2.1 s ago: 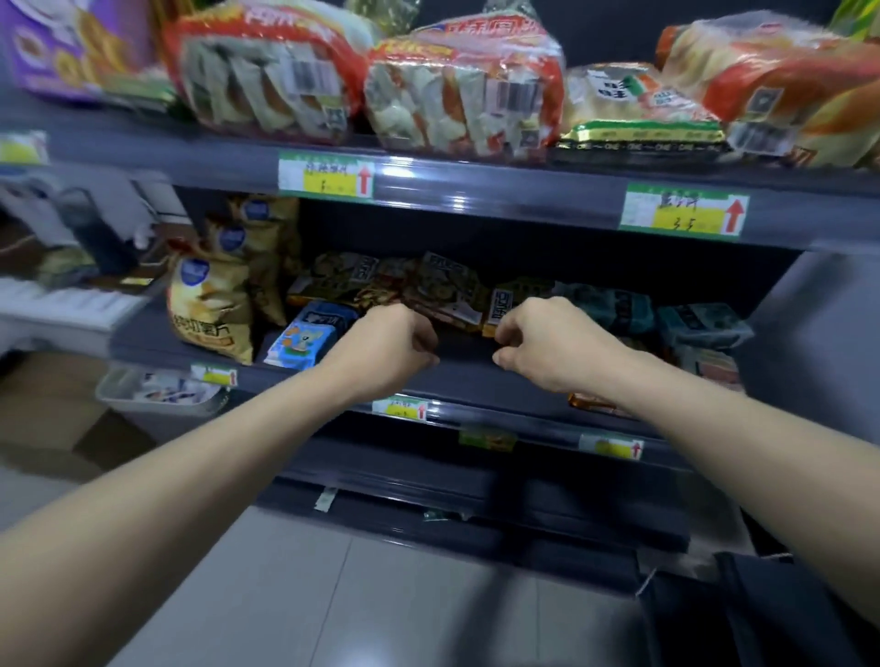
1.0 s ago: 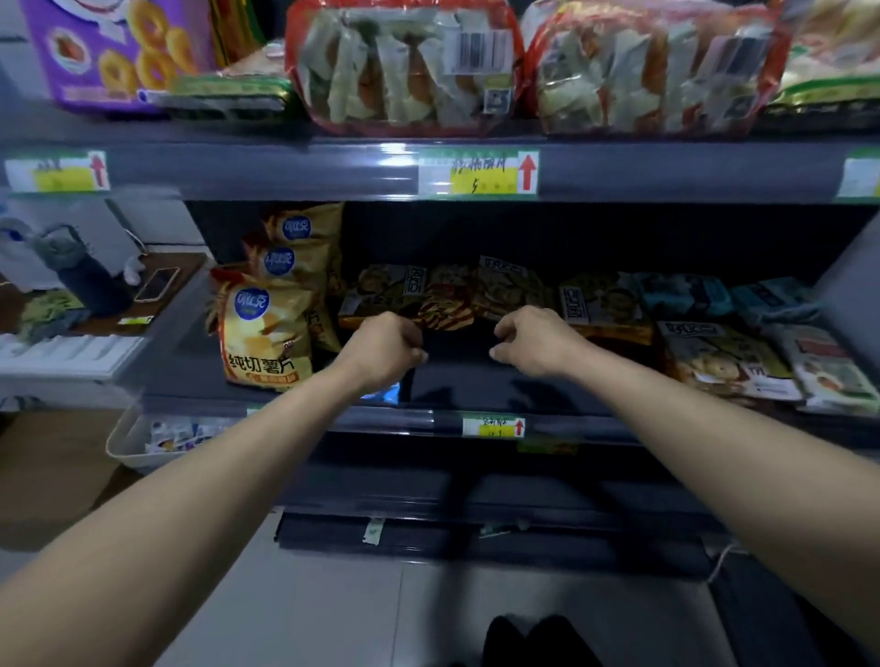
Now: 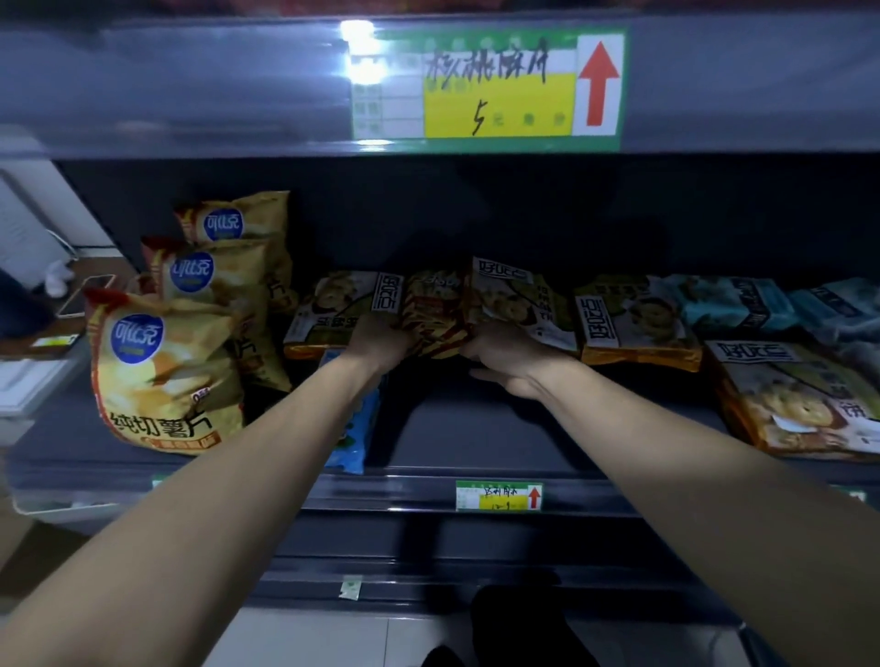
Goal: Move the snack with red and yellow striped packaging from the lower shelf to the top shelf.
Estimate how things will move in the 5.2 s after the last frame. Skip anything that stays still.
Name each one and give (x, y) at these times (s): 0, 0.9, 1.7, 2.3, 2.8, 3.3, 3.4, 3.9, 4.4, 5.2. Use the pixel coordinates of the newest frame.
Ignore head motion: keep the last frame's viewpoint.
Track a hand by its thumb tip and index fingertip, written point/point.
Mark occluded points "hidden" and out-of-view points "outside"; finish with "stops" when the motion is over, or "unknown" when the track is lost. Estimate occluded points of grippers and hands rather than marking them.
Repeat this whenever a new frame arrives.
red and yellow striped snack bag: (435, 314) (450, 408) (699, 434) hidden hidden outside outside outside outside outside
left hand: (412, 343)/(415, 339) (426, 398)/(420, 406) (693, 507)/(689, 550) unknown
right hand: (458, 351)/(446, 349) (472, 411)/(474, 412) (774, 517)/(749, 442) unknown

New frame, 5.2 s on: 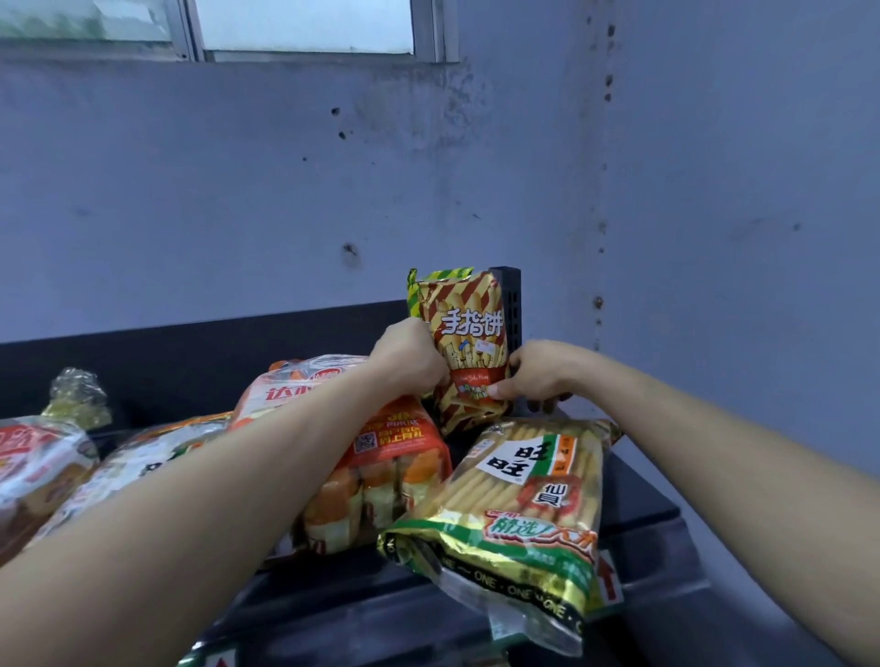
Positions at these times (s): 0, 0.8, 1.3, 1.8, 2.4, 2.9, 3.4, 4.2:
red and yellow striped snack bag: (466, 349) (450, 345) (444, 327) (444, 327) (444, 327) hidden hidden hidden
left hand: (444, 372)/(436, 366) (433, 360)/(414, 356) (385, 442)/(398, 411) outside unknown
right hand: (480, 390)/(502, 385) (472, 374)/(504, 373) (424, 412)/(446, 406) outside outside unknown

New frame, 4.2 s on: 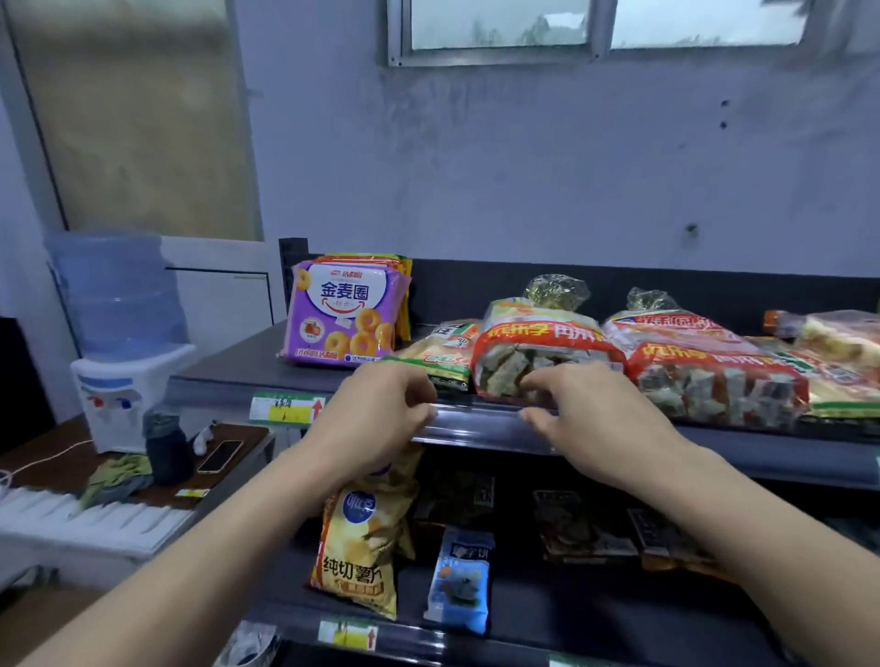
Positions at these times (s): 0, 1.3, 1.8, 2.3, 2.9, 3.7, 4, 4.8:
red and yellow striped snack bag: hidden (319, 485) (319, 485) (314, 483) (323, 486) (297, 522) (278, 531) (240, 530)
left hand: (437, 401)/(439, 400) (225, 506)/(228, 507) (217, 529)/(219, 533) (263, 507)/(254, 516) (283, 509)/(291, 494) (253, 560)/(243, 523) (223, 537)/(210, 509) (192, 542)/(201, 535)
right hand: (517, 403)/(521, 392) (257, 529)/(275, 514) (256, 528)/(275, 516) (293, 506)/(318, 487) (295, 508)/(304, 508) (278, 528)/(291, 508) (280, 518)/(293, 507) (234, 529)/(239, 534)

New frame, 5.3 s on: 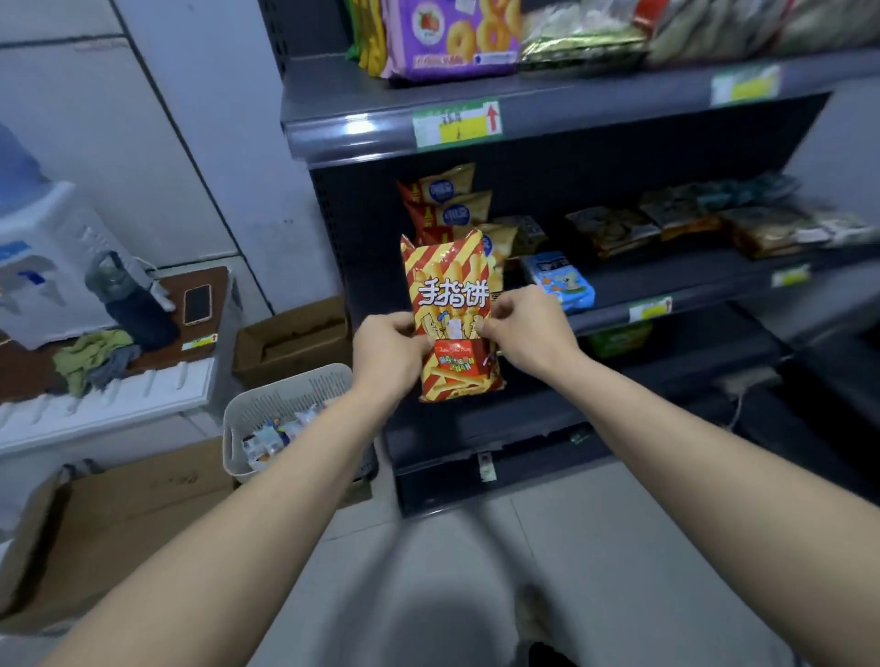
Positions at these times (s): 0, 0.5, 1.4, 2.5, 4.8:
red and yellow striped snack bag: (452, 318) (764, 212) outside outside outside
left hand: (434, 327)/(434, 321) (794, 210)/(805, 204) outside outside outside
right hand: (471, 317)/(485, 330) (855, 204)/(854, 219) outside outside outside

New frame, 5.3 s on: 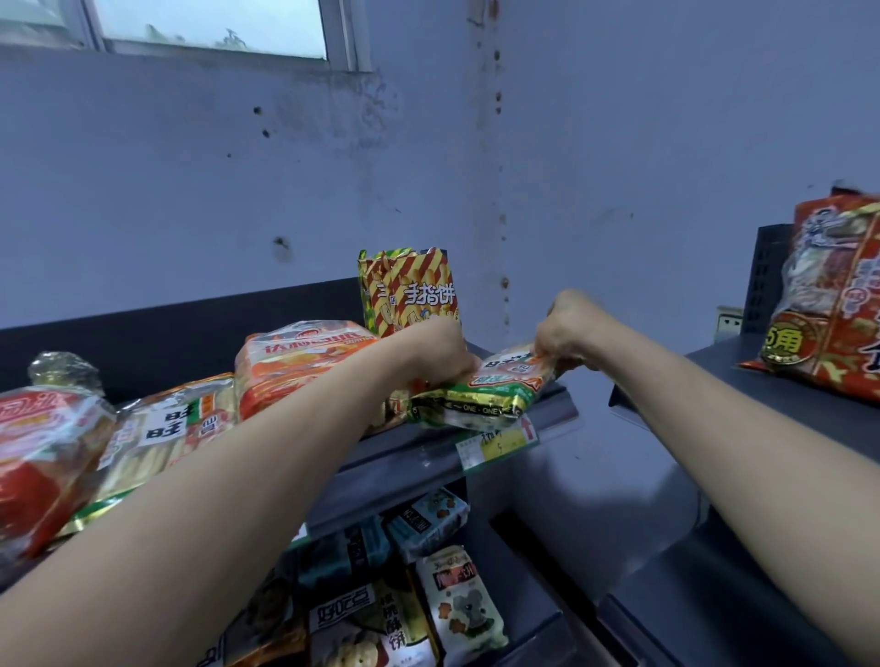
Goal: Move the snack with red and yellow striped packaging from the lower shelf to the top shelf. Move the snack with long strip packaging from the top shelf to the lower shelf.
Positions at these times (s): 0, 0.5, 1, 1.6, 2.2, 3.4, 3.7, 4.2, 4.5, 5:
Want Want long rice cracker pack: (490, 385) (502, 368) (417, 372) outside outside outside outside outside outside (364, 546)
left hand: (477, 361)/(460, 380) (472, 378)/(460, 378) (387, 419)/(355, 390) outside outside outside outside outside outside (327, 606)/(317, 573)
right hand: (543, 347)/(547, 341) (532, 320)/(553, 276) (447, 422)/(448, 353) outside outside outside outside outside outside/(240, 645) (394, 557)/(387, 532)

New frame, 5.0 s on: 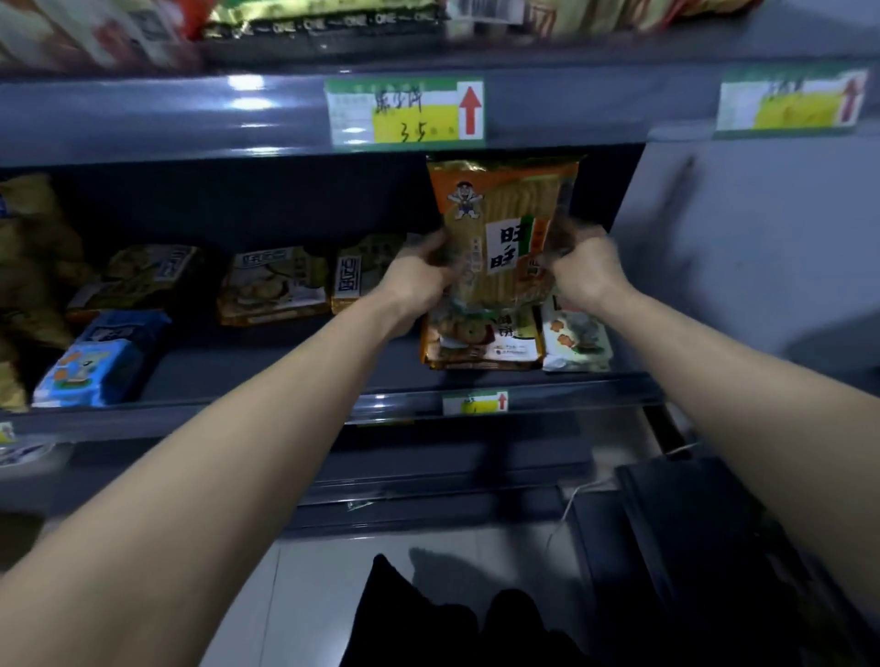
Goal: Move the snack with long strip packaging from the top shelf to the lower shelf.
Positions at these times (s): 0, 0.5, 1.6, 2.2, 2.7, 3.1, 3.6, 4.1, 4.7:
Want Want long rice cracker pack: (502, 237) (520, 204) (500, 207) (482, 211) (468, 227) (453, 218) (450, 214) (450, 205) (448, 217)
left hand: (460, 268)/(453, 241) (481, 209)/(486, 217) (480, 233)/(464, 219) (460, 224)/(449, 212) (447, 235)/(439, 238) (429, 230)/(425, 240) (432, 226)/(415, 222) (431, 231)/(422, 224) (449, 261)/(446, 232)
right hand: (537, 250)/(534, 226) (545, 212)/(549, 207) (537, 210)/(533, 204) (510, 215)/(512, 210) (495, 226)/(492, 229) (484, 232)/(477, 240) (481, 244)/(484, 252) (478, 242)/(482, 245) (463, 263)/(473, 258)

